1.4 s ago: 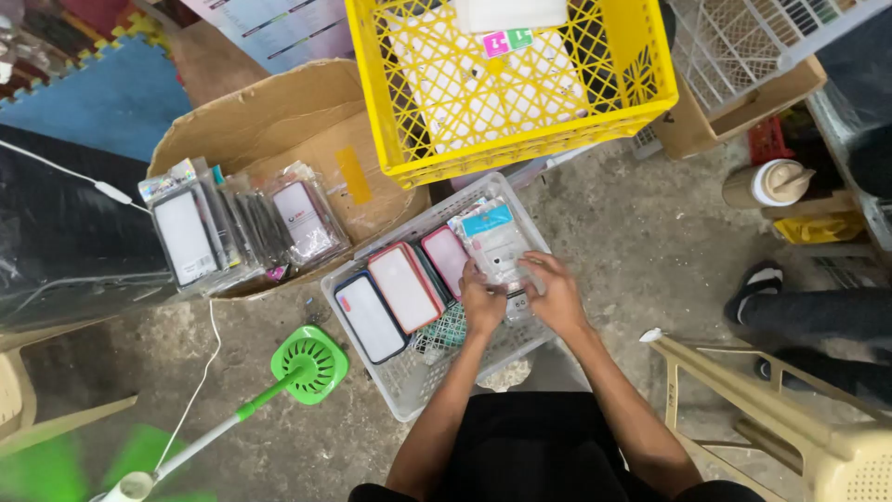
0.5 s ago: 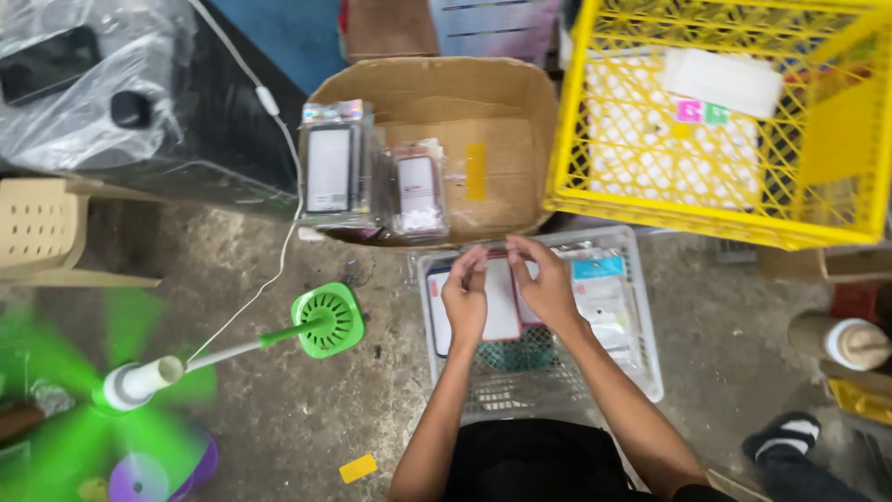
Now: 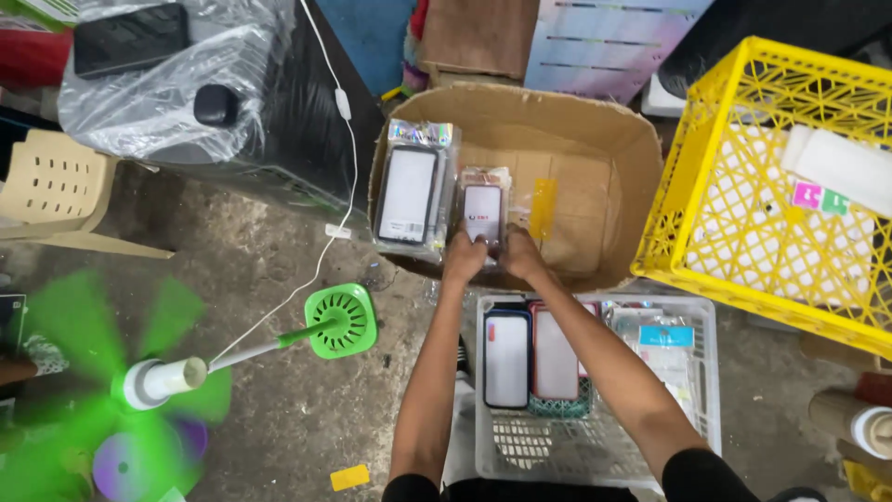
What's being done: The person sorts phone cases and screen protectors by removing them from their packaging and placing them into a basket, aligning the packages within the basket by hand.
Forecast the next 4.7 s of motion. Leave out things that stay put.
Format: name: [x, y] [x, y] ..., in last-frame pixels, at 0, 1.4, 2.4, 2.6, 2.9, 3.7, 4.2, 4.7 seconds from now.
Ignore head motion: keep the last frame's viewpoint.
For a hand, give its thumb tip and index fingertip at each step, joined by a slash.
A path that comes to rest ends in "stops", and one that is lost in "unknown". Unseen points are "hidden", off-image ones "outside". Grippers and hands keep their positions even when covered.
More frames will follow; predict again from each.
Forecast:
purple-edged phone case: [482, 216] [591, 330] [611, 360] [620, 364] [624, 363] [650, 390] [616, 367] [582, 330]
clear wrapper with small red logo: [482, 212] [580, 312] [589, 332] [597, 335] [599, 334] [526, 310] [536, 343] [527, 360]
left hand: [482, 235]/[463, 216] [607, 361]/[584, 320] [627, 385]/[609, 356] [645, 396]/[625, 360] [649, 402]/[626, 360] [570, 365]/[546, 326] [542, 376]/[532, 347] [535, 389]/[527, 362]
right hand: [500, 252]/[503, 233] [634, 388]/[642, 381] [702, 410]/[708, 389] [689, 401]/[699, 385] [678, 401]/[681, 384] [676, 400]/[669, 374] [622, 389]/[636, 369] [591, 352]/[597, 330]

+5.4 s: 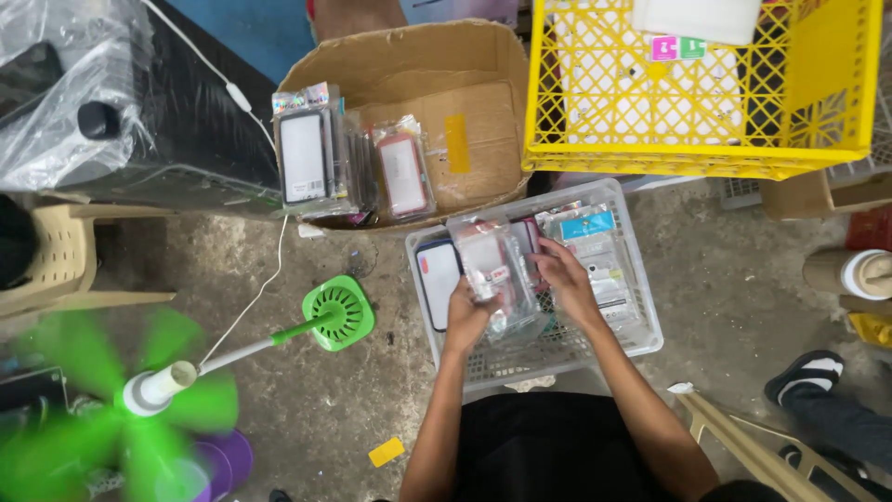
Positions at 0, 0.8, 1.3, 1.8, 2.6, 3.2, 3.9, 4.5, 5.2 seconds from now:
clear wrapper with small red logo: [498, 272] [580, 258] [583, 281] stops
pink-edged phone case: [401, 174] [401, 174] [401, 174] [401, 174] [415, 174] [413, 160] [501, 247] [492, 258] [489, 261]
clear wrapper with teal sticker: [401, 169] [401, 169] [401, 169] [401, 169] [415, 170] [410, 150] [493, 237] [486, 250] [466, 246]
left hand: [502, 297]/[491, 272] [587, 285]/[565, 264] [526, 262]/[530, 245] [409, 247]/[407, 232] [389, 242]/[381, 222] [411, 253]/[401, 230] [493, 255]/[486, 231] [492, 272]/[477, 243] [481, 272]/[450, 241]
right hand: [542, 265]/[541, 241] [632, 321]/[613, 288] [579, 280]/[560, 256] [435, 197]/[431, 178] [428, 194]/[436, 178] [439, 180]/[440, 145] [541, 296]/[569, 249] [563, 287]/[566, 274] [553, 283]/[553, 271]

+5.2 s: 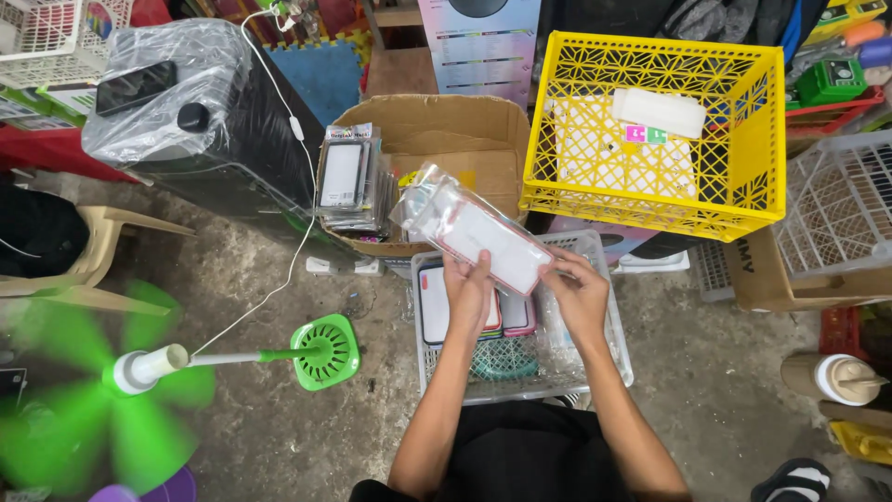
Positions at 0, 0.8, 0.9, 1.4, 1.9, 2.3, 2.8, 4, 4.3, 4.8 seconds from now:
pink-edged phone case: [493, 245] [524, 272] [528, 281] [545, 286] [517, 282] [516, 281] [518, 304] stops
clear wrapper with teal sticker: [477, 233] [448, 211] [442, 212] [476, 268] [477, 281] [480, 292] [538, 300] [580, 315] [573, 322] [573, 322]
left hand: [486, 254]/[464, 229] [474, 244]/[460, 225] [467, 240]/[451, 219] [472, 258]/[465, 242] [477, 290]/[475, 271] [476, 296]/[475, 277] [533, 297]/[519, 277] [543, 287]/[541, 279] [478, 263]/[481, 250] [426, 219]/[427, 207]
right hand: [544, 272]/[545, 263] [550, 274]/[546, 259] [555, 277]/[552, 270] [555, 298]/[573, 271] [526, 298]/[533, 273] [517, 283]/[521, 283] [564, 287]/[575, 262] [565, 276]/[561, 256] [506, 253]/[501, 236] [453, 217]/[472, 193]

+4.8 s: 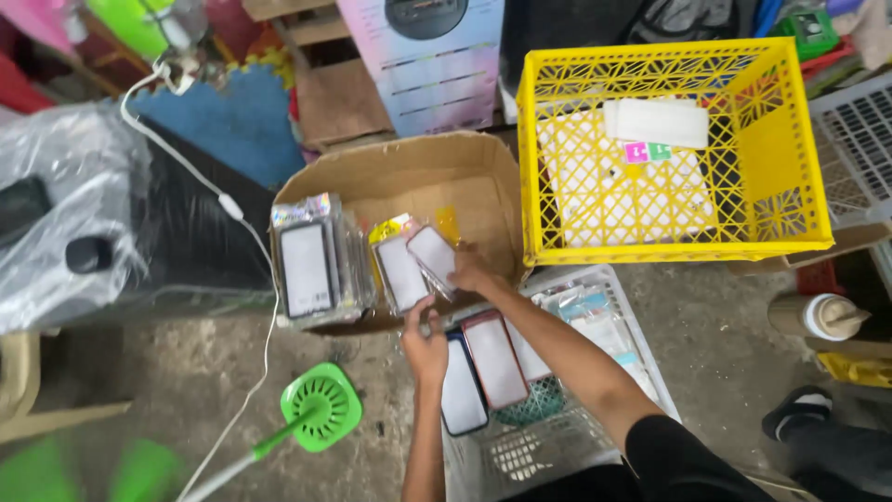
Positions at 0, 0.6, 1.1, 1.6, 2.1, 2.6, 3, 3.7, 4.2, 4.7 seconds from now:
maroon-edged phone case: [436, 258] [440, 253] [458, 279] [556, 320] [569, 327] [581, 352] [581, 353] [583, 368] [588, 388] [582, 391]
clear wrapper with pink header: [433, 255] [437, 247] [456, 273] [558, 320] [577, 335] [580, 354] [580, 356] [508, 368] [497, 356] [491, 367]
left hand: [432, 312]/[429, 297] [436, 293]/[424, 277] [456, 309]/[442, 298] [567, 357]/[540, 338] [596, 362]/[571, 343] [620, 388]/[593, 357] [617, 389]/[591, 359] [550, 379]/[525, 351] [539, 381]/[521, 351] [523, 381]/[505, 353]
right hand: [448, 274]/[463, 239] [452, 278]/[459, 261] [486, 318]/[489, 289] [611, 385]/[608, 372] [647, 394]/[653, 382] [648, 384]/[644, 369] [643, 390]/[641, 375] [641, 372]/[634, 362] [623, 385]/[626, 351] [607, 392]/[604, 374]

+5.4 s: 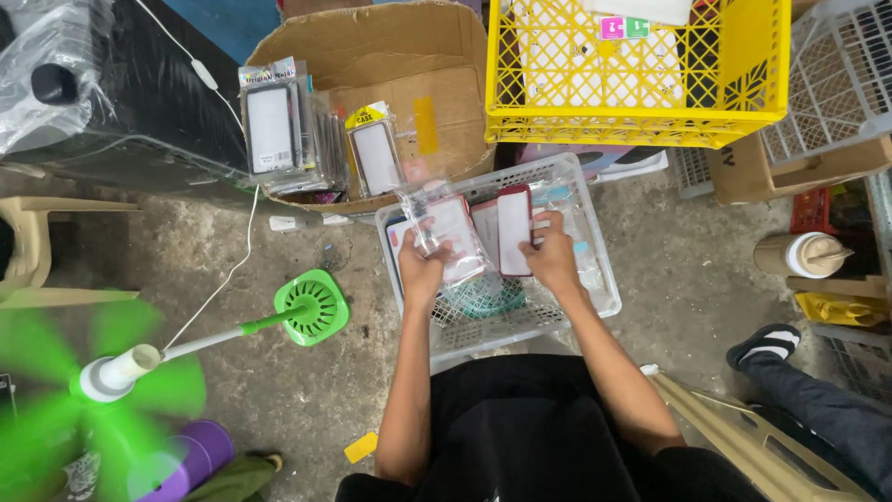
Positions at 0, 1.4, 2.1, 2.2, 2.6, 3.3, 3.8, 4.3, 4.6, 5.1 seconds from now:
maroon-edged phone case: [516, 231] [496, 244] stops
clear wrapper with pink header: [443, 230] [547, 251] [552, 228] [551, 225] [554, 251] stops
grey-edged phone case: [375, 158] [375, 158] [375, 158] [375, 158] [375, 158] [379, 161] [381, 145] [410, 173] [446, 173] [462, 173]
clear wrapper with yellow CASE header: [374, 151] [374, 151] [374, 151] [374, 151] [374, 151] [371, 149] [370, 133] [398, 161] [436, 166] [454, 170]
left hand: [449, 246]/[434, 221] [536, 258]/[531, 232] [554, 256]/[540, 245] [547, 250]/[532, 238] [450, 211]/[458, 192] [373, 174]/[372, 163] [370, 164]/[349, 154] [423, 201]/[411, 183] [461, 202]/[449, 193] [471, 202]/[460, 182]
right hand: [522, 242]/[540, 216] [572, 283]/[555, 235] [597, 260]/[583, 221] [595, 247]/[579, 211] [493, 201]/[480, 179] [407, 184]/[422, 148] [412, 157]/[414, 155] [452, 200]/[445, 171] [479, 229]/[484, 216] [529, 240]/[541, 228]

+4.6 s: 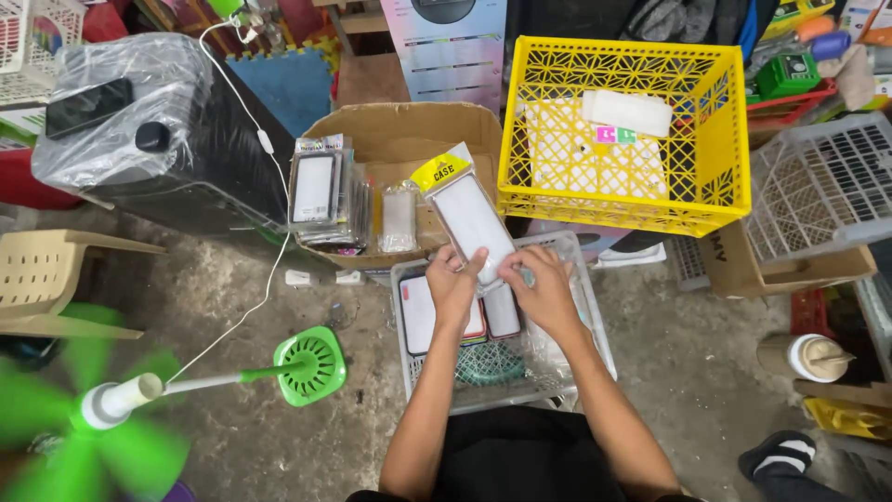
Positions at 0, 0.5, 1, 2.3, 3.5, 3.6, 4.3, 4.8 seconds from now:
grey-edged phone case: [472, 226] [489, 227] [511, 239] [517, 303] [503, 298] stops
clear wrapper with yellow CASE header: [467, 216] [480, 219] [501, 230] [421, 240] [456, 291] [464, 290] [569, 296] [565, 310]
left hand: [484, 252]/[474, 244] [494, 249]/[485, 233] [532, 271]/[505, 240] [452, 265]/[428, 244] [456, 306]/[449, 297] [464, 304]/[459, 297] [562, 326]/[544, 305] [502, 287]/[501, 276]
right hand: [499, 273]/[504, 262] [542, 283]/[554, 272] [561, 284]/[567, 271] [530, 300]/[527, 285] [506, 296]/[509, 285] [504, 281]/[505, 273] [576, 320]/[576, 291] [531, 276]/[524, 261]

